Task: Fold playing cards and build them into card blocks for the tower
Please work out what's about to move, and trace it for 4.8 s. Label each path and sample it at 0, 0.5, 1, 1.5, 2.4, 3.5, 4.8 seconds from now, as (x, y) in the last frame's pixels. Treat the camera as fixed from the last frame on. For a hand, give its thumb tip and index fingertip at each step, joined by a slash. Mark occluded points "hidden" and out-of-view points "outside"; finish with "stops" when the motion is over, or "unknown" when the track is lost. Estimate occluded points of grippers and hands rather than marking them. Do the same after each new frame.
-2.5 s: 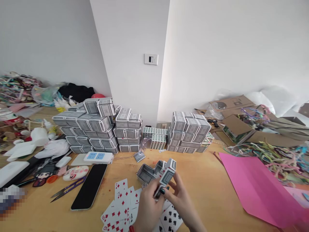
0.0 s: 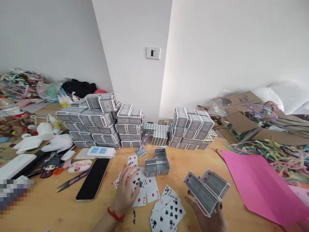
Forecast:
folded-card block lid: (207, 190) (214, 186) (214, 185) (163, 151) (155, 156) (152, 153) (152, 154)
folded-card block base: (157, 164) (157, 164) (157, 164) (157, 164) (148, 169) (150, 166) (152, 165)
pile of spade cards: (168, 210) (178, 197) (178, 178) (175, 179) stops
left hand: (139, 184)/(141, 171) (186, 223)/(189, 199) (176, 182)/(181, 174) (131, 155)/(137, 153) (147, 165)/(144, 152) (145, 162)/(141, 150) (146, 163)/(141, 151)
right hand: (220, 201)/(205, 183) (227, 199)/(213, 180) (226, 197)/(211, 179) (167, 162)/(168, 145) (160, 163)/(158, 147) unknown

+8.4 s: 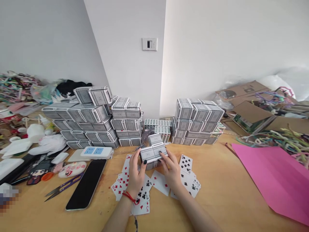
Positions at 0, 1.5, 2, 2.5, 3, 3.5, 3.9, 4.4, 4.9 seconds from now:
left hand: (145, 161)/(140, 149) (146, 162)/(140, 151) (146, 162)/(140, 151) (146, 162)/(141, 151) (147, 162)/(141, 152) (146, 162)/(141, 152) (144, 162)/(150, 161) (151, 166)/(155, 155) (155, 167)/(158, 155)
right hand: (163, 160)/(160, 153) (163, 158)/(162, 152) (161, 158)/(164, 148) (164, 157)/(164, 149) (163, 158)/(165, 149) (165, 161)/(169, 151) (167, 163)/(169, 152) (158, 170)/(167, 152) (158, 169)/(167, 152)

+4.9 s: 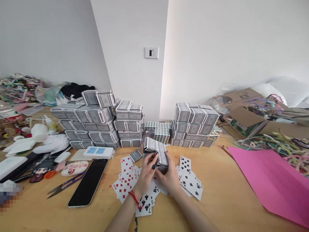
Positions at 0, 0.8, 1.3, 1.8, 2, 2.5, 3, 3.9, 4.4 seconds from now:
folded-card block base: (155, 161) (152, 156) (153, 154) (153, 154) (152, 155) (155, 161) stops
left hand: (155, 166)/(158, 155) (161, 168)/(163, 156) (164, 164)/(170, 160) (164, 163)/(168, 160) (161, 165)/(164, 159) (153, 168)/(159, 161) (153, 173)/(159, 161) stops

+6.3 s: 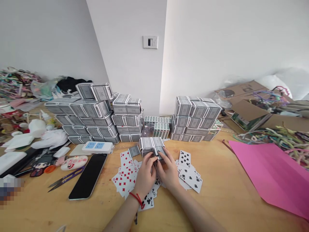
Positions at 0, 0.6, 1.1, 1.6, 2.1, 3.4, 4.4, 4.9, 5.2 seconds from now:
folded-card block lid: (153, 145) (153, 145) (153, 145) (153, 145) (153, 144) (154, 143) (153, 145) (143, 165) (150, 169)
folded-card block base: (152, 155) (152, 154) (152, 154) (152, 154) (152, 153) (153, 152) (154, 152) (148, 173) (150, 177)
left hand: (153, 166)/(159, 158) (154, 166)/(158, 160) (154, 167)/(158, 159) (154, 168)/(158, 159) (154, 167)/(158, 158) (153, 165)/(160, 157) (146, 158)/(137, 150) (142, 155)/(141, 147) (152, 164)/(151, 151)
right hand: (159, 162)/(158, 153) (159, 163)/(156, 158) (161, 161)/(157, 158) (161, 162)/(156, 157) (161, 163)/(156, 156) (159, 161)/(158, 154) (164, 157)/(164, 154) (159, 168)/(159, 151) (157, 165)/(159, 150)

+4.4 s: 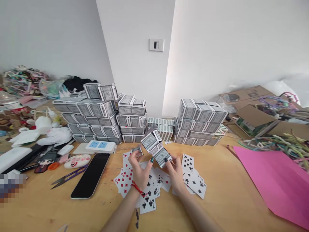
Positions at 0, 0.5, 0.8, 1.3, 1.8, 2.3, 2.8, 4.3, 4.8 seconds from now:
folded-card block lid: (156, 147) (146, 167) (153, 172) (152, 171) (149, 171) stops
folded-card block base: (157, 155) (151, 175) (154, 180) (153, 179) (150, 179) stops
left hand: (149, 160)/(140, 152) (145, 157)/(144, 148) (156, 167)/(154, 154) (151, 162)/(146, 147) (147, 165)/(143, 148) (146, 165)/(142, 148) (146, 165)/(142, 148) (147, 166)/(144, 148) (148, 168)/(145, 150)
right hand: (168, 161)/(168, 157) (163, 171)/(162, 154) (160, 168)/(163, 152) (165, 163)/(167, 151) (166, 166)/(169, 156) (166, 167)/(170, 157) (169, 170)/(169, 157) (166, 171)/(167, 157) (163, 169)/(165, 155)

